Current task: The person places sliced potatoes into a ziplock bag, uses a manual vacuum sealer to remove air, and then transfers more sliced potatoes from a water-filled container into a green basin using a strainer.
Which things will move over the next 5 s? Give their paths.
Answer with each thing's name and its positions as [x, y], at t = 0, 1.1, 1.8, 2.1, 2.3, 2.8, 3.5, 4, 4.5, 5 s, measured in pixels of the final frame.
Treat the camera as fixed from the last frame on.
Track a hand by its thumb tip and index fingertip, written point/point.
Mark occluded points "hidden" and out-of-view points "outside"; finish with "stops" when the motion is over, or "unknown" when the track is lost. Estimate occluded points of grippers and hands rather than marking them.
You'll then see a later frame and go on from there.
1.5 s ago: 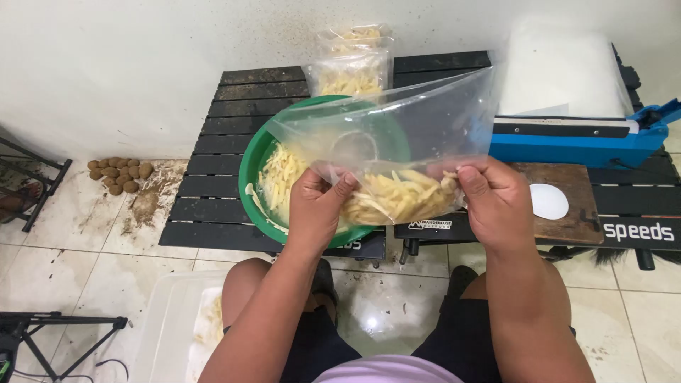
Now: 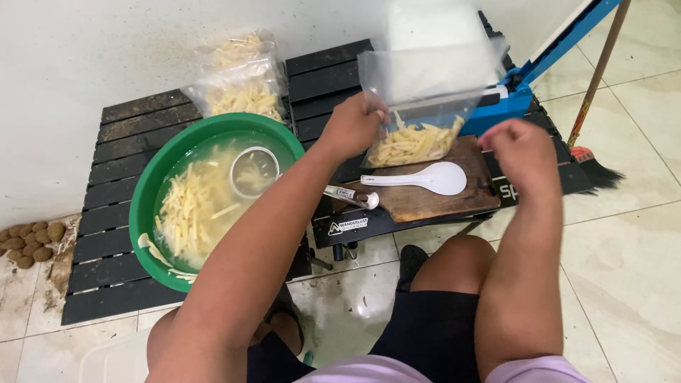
clear plastic bag of potato strips: [418, 122] [421, 124] [420, 126] [422, 126] [422, 125] [426, 134] [438, 132] [427, 138] [441, 138] [423, 142]
white plastic rice paddle: [428, 178] [464, 181] [523, 163] [556, 146] stops
blue lever bag sealer: [498, 102] [498, 102] [498, 102] [498, 102] [498, 102] [498, 102] [498, 102] [498, 102] [498, 102] [445, 93]
left hand: [383, 114]/[388, 112] [375, 112]/[382, 113] [377, 112]/[383, 118] [377, 114]/[384, 120] [376, 122]/[378, 122] [379, 122]/[381, 128] [408, 137]/[416, 108] [402, 133]/[399, 101] [398, 130]/[398, 101] [358, 114]/[339, 82]
right hand: [492, 137]/[480, 140] [473, 181]/[463, 169] [540, 160]/[520, 149] [485, 129]/[488, 108] [457, 113]/[456, 108] [470, 108]/[477, 111] [476, 87]/[490, 87] [432, 110]/[448, 93] [618, 50]/[647, 25] [447, 58]/[445, 49]

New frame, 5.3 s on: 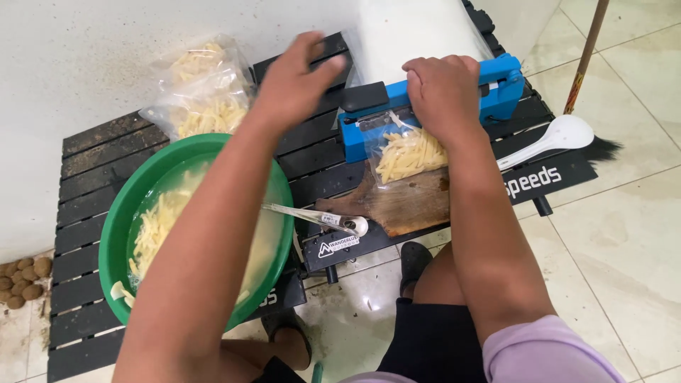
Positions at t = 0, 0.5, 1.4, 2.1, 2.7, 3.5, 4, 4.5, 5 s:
left hand: [340, 60]/[321, 32] [374, 77]/[365, 71] [412, 23]/[388, 1] [396, 62]/[382, 75] [392, 72]/[379, 73] stops
right hand: [414, 68]/[403, 69] [412, 74]/[404, 72] [401, 78]/[410, 89] [402, 77]/[412, 86] [400, 79]/[413, 86] [397, 113]/[403, 76] [396, 118]/[404, 80] [392, 116]/[406, 82] [389, 123]/[407, 85]

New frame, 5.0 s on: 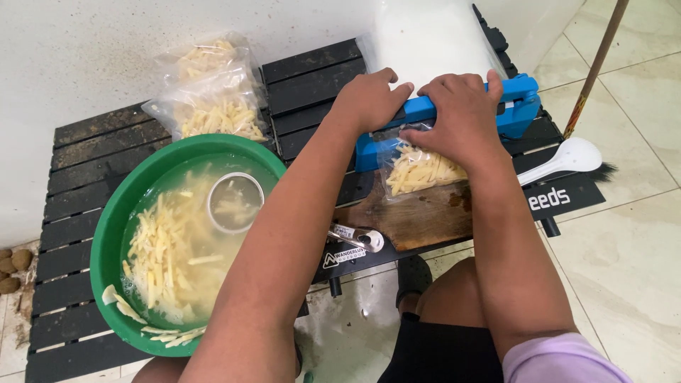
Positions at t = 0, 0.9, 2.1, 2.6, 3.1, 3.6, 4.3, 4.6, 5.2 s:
blue lever bag sealer: [424, 112] [425, 111] [451, 110] stops
right hand: [401, 134]/[421, 97] [406, 134]/[418, 87] [447, 131]/[470, 74] [460, 125]/[482, 71] [469, 122]/[482, 71] [475, 120]/[482, 70] [483, 111]/[481, 74] stops

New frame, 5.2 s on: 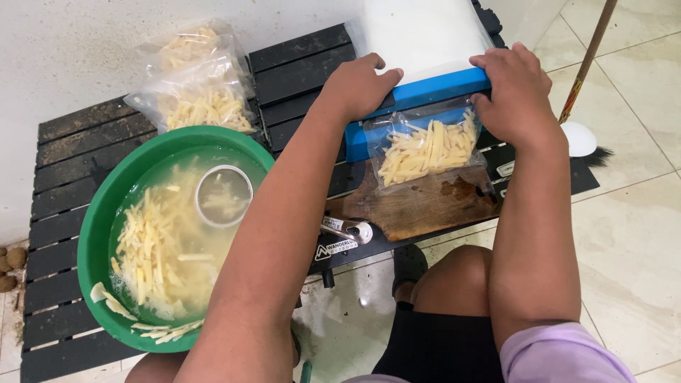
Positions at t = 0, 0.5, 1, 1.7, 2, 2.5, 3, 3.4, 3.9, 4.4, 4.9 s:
clear plastic bag of potato strips: [425, 148] [425, 148] [425, 148] [426, 147] [427, 147] [427, 141] [429, 133] [451, 134] [432, 145] [423, 108] [445, 93]
blue lever bag sealer: [438, 94] [444, 95] [463, 65] [514, 99] [606, 130] stops
left hand: [400, 71]/[381, 62] [391, 65]/[377, 54] [388, 83]/[385, 73] [383, 123]/[381, 100] [384, 113]/[372, 115] [393, 109]/[388, 109] [414, 103]/[405, 103] [448, 73]/[439, 48] [387, 39]/outside [371, 3]/outside [412, 152]/[384, 58]
right hand: [474, 96]/[475, 59] [462, 91]/[473, 60] [492, 60]/[493, 46] [615, 38]/[608, 30] [607, 41]/[599, 33] [485, 72]/[483, 77] [464, 141]/[488, 91] [510, 120]/[556, 86] [450, 195]/[470, 85] [436, 155]/[462, 92] [468, 131]/[496, 79]

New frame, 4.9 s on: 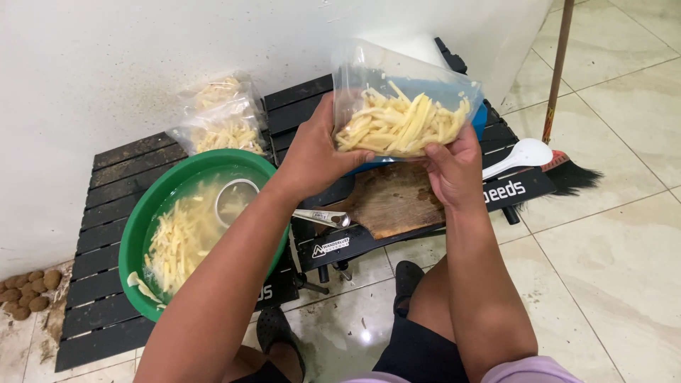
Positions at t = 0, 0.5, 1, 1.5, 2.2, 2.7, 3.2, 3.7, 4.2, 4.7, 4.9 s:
clear plastic bag of potato strips: [404, 112] [405, 119] [405, 121] [409, 121] [409, 120] [403, 119] [401, 123] [407, 137] [423, 132] [413, 135] [410, 133]
left hand: [376, 151]/[353, 87] [367, 155]/[352, 128] [376, 152]/[365, 130] [353, 111]/[337, 112] [349, 106]/[334, 99] [337, 106]/[354, 112] [337, 108]/[350, 114] [340, 117]/[357, 130] [362, 104]/[364, 119] [354, 96]/[352, 110] [343, 87]/[343, 104]
right hand: [428, 141]/[448, 102] [432, 145]/[430, 124] [426, 145]/[447, 112] [421, 147]/[449, 123] [420, 144]/[447, 125] [418, 141]/[444, 113] [445, 122]/[469, 126] [470, 119]/[466, 135] [505, 119]/[494, 127] [497, 125]/[489, 141] [471, 150]/[476, 136]

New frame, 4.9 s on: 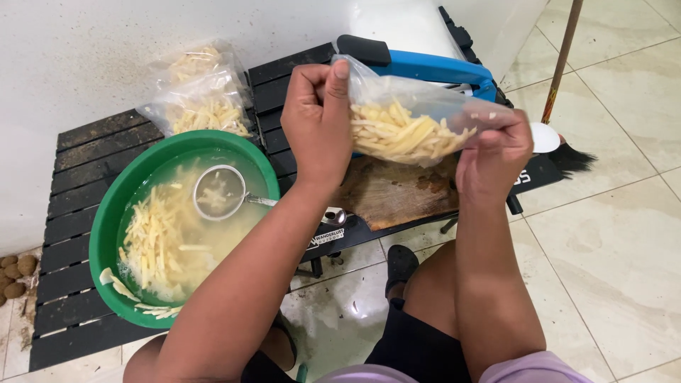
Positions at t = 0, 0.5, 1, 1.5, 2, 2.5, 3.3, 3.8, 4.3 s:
clear plastic bag of potato strips: [415, 121] [399, 112] [390, 111] [199, 58] [237, 38] [275, 40] [270, 56] stops
left hand: [340, 66]/[339, 86] [316, 63]/[321, 86] [359, 153]/[310, 56] [176, 94]/[87, 29] [209, 44]/[200, 47] [240, 51]/[232, 32] [135, 122]/[108, 82] outside outside
right hand: [479, 140]/[486, 124] [413, 153]/[461, 93] [422, 133]/[465, 101] [257, 77]/[263, 30] [276, 20]/[287, 15] [309, 38]/[316, 28] [314, 130]/[319, 94] [435, 229]/[433, 189] [287, 217]/[292, 208]

